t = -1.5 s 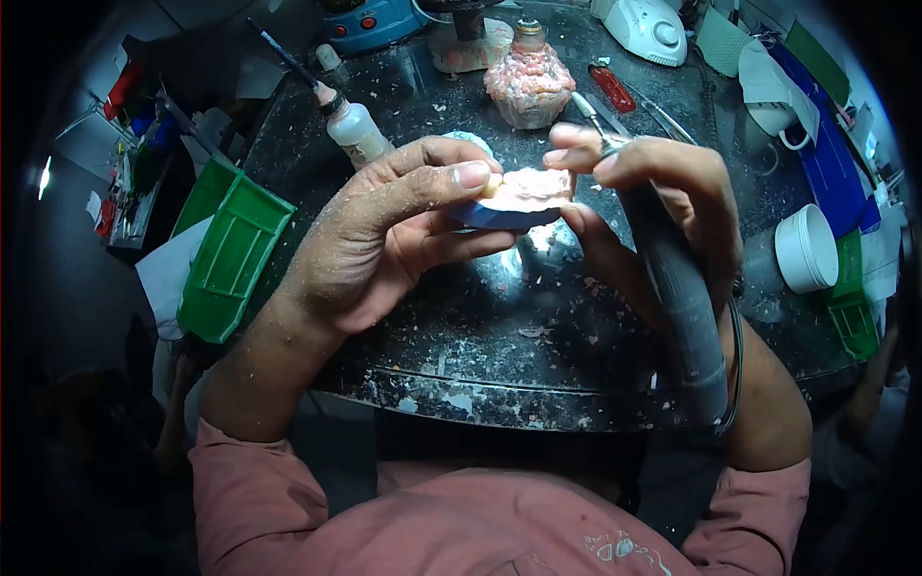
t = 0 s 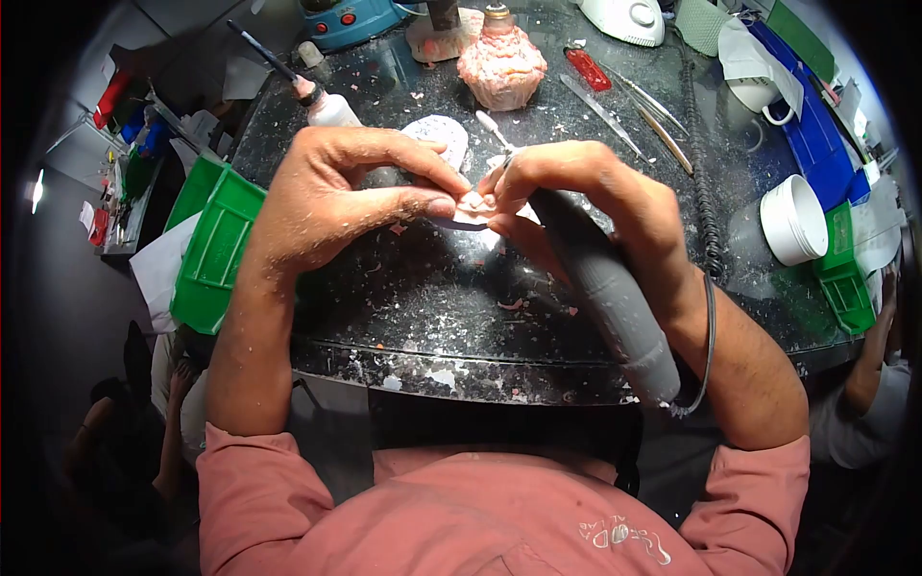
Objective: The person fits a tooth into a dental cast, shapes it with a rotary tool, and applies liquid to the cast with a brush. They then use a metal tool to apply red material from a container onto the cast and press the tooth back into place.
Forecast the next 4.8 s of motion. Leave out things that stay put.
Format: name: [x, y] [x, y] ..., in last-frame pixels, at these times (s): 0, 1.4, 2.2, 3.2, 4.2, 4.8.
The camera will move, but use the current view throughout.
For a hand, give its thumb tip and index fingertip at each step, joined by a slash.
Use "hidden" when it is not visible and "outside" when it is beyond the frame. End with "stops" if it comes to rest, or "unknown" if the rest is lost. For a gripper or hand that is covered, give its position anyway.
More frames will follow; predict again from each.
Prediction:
gray rotary tool: [601, 281] [729, 246] [677, 275] [667, 279] [662, 290] [668, 284]
small artificial tooth: [473, 199] [528, 138] [518, 140] [503, 129] [510, 138] [509, 137]
left hand: [437, 208]/[444, 185] [502, 132]/[504, 123] [492, 136]/[491, 128] [481, 129]/[489, 109] [483, 134]/[486, 124] [489, 130]/[492, 119]
right hand: [523, 222]/[506, 173] [611, 172]/[631, 99] [559, 197]/[613, 130] [568, 199]/[619, 144] [555, 202]/[611, 148] [555, 201]/[613, 146]

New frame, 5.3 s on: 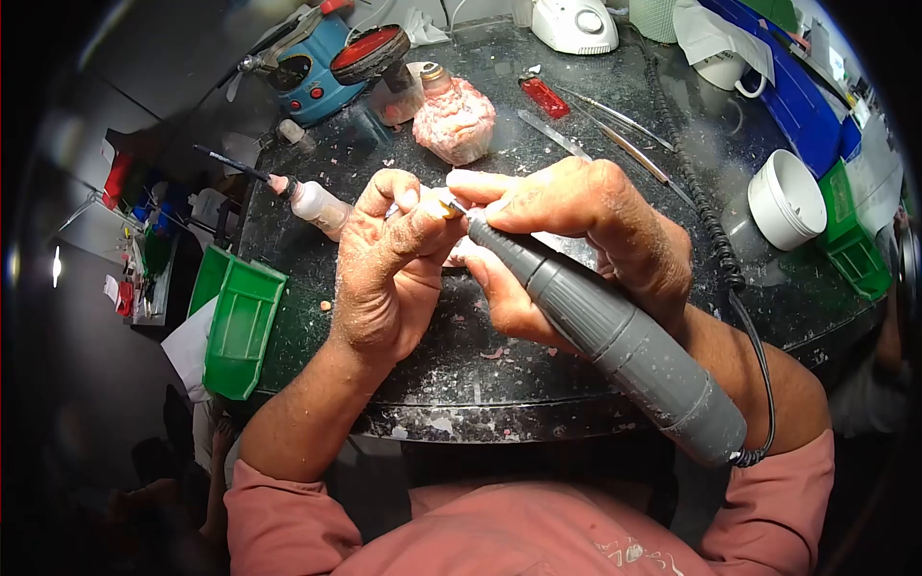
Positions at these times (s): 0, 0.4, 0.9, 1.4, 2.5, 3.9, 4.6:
left hand: [425, 216]/[405, 199] [424, 215]/[404, 198] [428, 215]/[407, 196] [429, 211]/[411, 200] [418, 205]/[427, 179] stops

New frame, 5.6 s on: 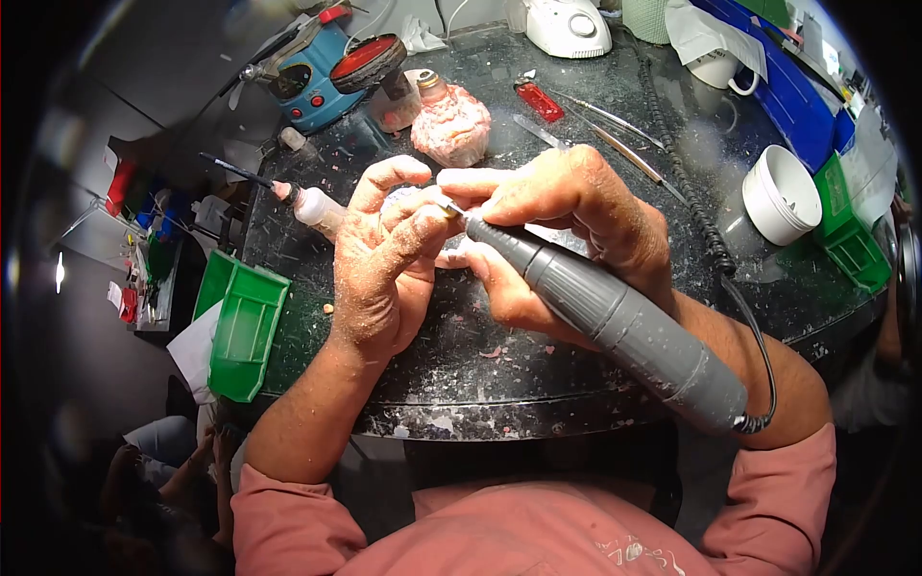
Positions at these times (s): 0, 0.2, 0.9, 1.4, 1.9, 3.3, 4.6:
left hand: [432, 213]/[416, 165] [433, 214]/[420, 161] [413, 213]/[421, 189] [418, 212]/[426, 188] [419, 215]/[427, 193] [428, 230]/[413, 201] [428, 215]/[422, 195]
right hand: [469, 273]/[499, 214] [467, 274]/[499, 212] [488, 254]/[496, 214] [489, 255]/[501, 211] [487, 258]/[504, 213] [490, 258]/[512, 209] [473, 275]/[505, 226]

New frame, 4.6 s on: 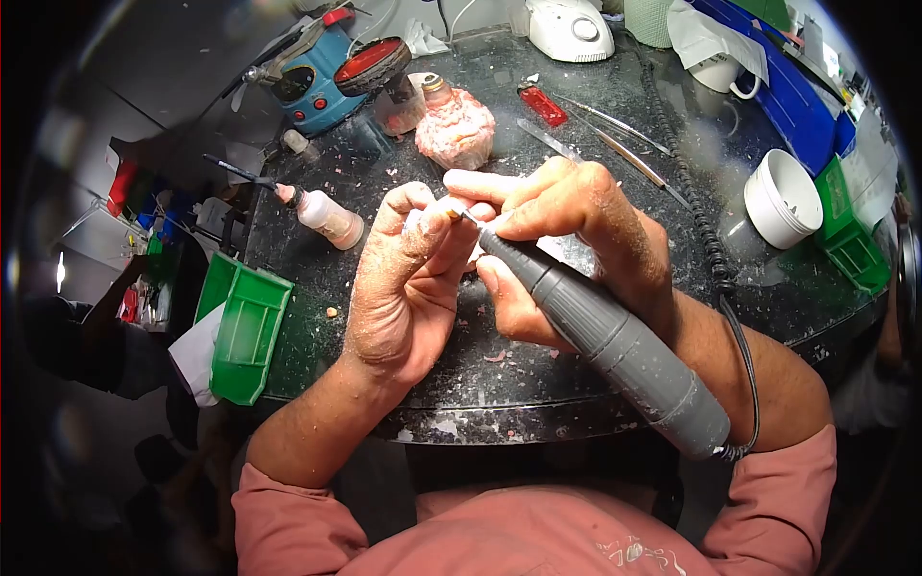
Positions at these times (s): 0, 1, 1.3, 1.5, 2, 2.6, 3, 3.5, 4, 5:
gray rotary tool: [602, 331] [613, 288] [613, 292] [615, 288] [627, 276] [655, 212] [659, 219] [661, 213] [660, 216] [652, 236]
small artificial tooth: [454, 215] [461, 208] [469, 213] [468, 217] [468, 213] [465, 206] [464, 197] [468, 204] [467, 204] [471, 210]
left hand: [434, 219]/[427, 198] [433, 219]/[443, 187] [445, 224]/[446, 189] [437, 220]/[450, 190] [443, 229]/[450, 206] [433, 215]/[438, 168] [440, 213]/[430, 167] [443, 217]/[430, 173] [446, 217]/[422, 180] [449, 218]/[419, 185]
right hand: [480, 279]/[512, 230] [491, 235]/[495, 182] [490, 240]/[498, 184] [491, 236]/[503, 176] [493, 222]/[505, 160] [538, 171]/[503, 149] [520, 209]/[531, 192] [525, 202]/[529, 182] [518, 199]/[514, 177] [539, 229]/[532, 211]

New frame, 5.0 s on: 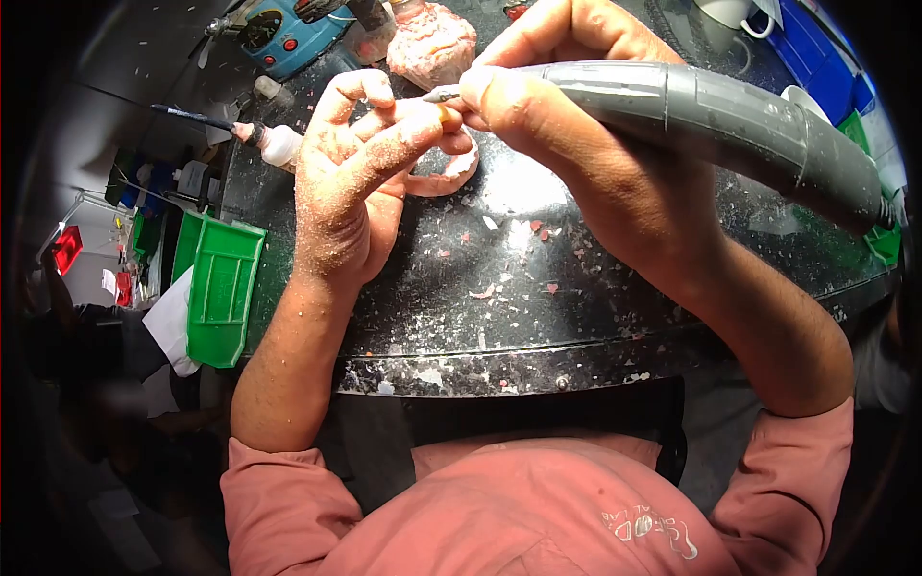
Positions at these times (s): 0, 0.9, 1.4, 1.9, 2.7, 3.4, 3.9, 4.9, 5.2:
gray rotary tool: [684, 111] [694, 111] [704, 116] hidden hidden [712, 92] [688, 126] [656, 187] [656, 197]
small artificial tooth: [441, 117] [444, 118] [426, 95] [433, 106] [436, 108] [440, 106] [434, 100] [430, 117] [432, 116]
left hand: [412, 125]/[379, 94] [414, 123]/[385, 96] [390, 114]/[403, 83] [391, 123]/[391, 76] [408, 122]/[386, 99] [403, 122]/[407, 90] [396, 118]/[420, 81] [387, 132]/[384, 99] [383, 129]/[388, 107]
right hand: [514, 95]/[504, 79] [503, 84]/[499, 69] [506, 62]/[513, 49] unknown

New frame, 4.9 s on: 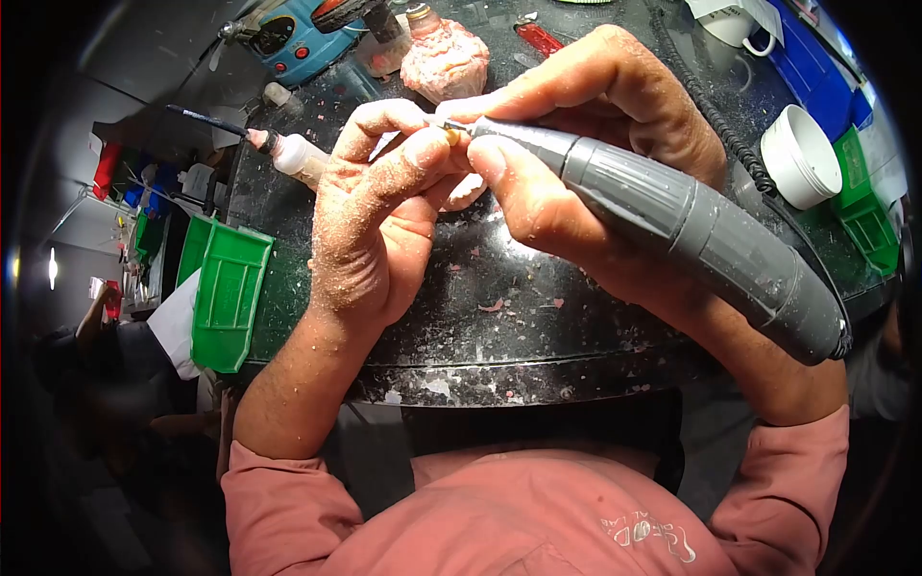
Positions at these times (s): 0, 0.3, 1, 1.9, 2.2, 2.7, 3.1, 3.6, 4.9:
gray rotary tool: [663, 213] [662, 221] [648, 247] [644, 256] [645, 257] [651, 255] [643, 256] [685, 4] hidden
small artificial tooth: [452, 137] [453, 136] [449, 131] [441, 129] [443, 129] [447, 139] [444, 140] [436, 111] hidden
left hand: [411, 149]/[408, 117] [407, 146]/[411, 125] [406, 140]/[414, 123] [398, 144]/[411, 128] [401, 146]/[407, 130] [415, 149]/[405, 136] [417, 150]/[406, 137] [407, 130]/[409, 88] [395, 153]/[400, 128]
right hand: [489, 161]/[512, 104] [491, 155]/[503, 105] [487, 180]/[505, 117] [457, 205]/[514, 135] [471, 195]/[509, 125] [457, 219]/[501, 133] [457, 221]/[500, 134] [554, 33]/[579, 61] [504, 102]/[488, 82]

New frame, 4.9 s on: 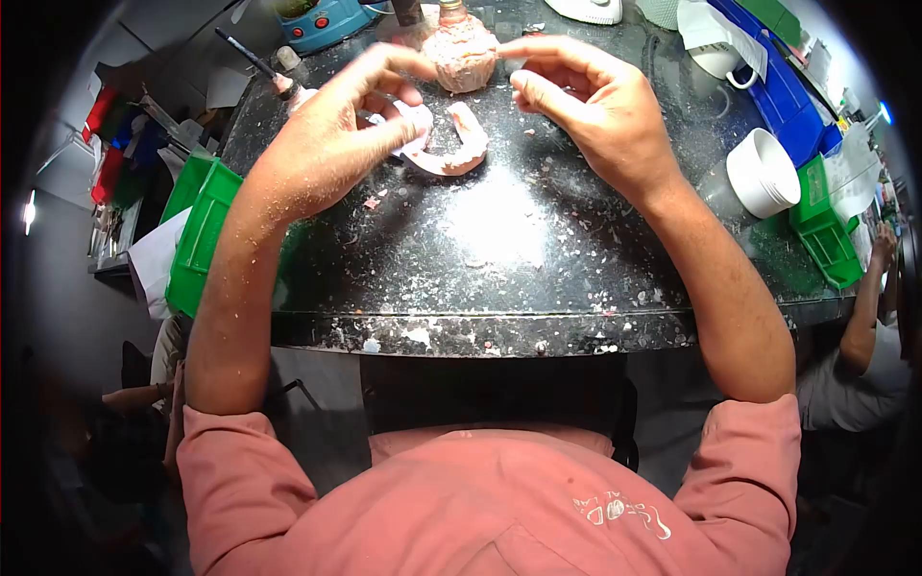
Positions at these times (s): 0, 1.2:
dental cast with blue base: [412, 132] [446, 182]
left hand: [418, 112]/[424, 94] [450, 204]/[440, 176]
right hand: [518, 86]/[508, 69] [486, 185]/[474, 164]

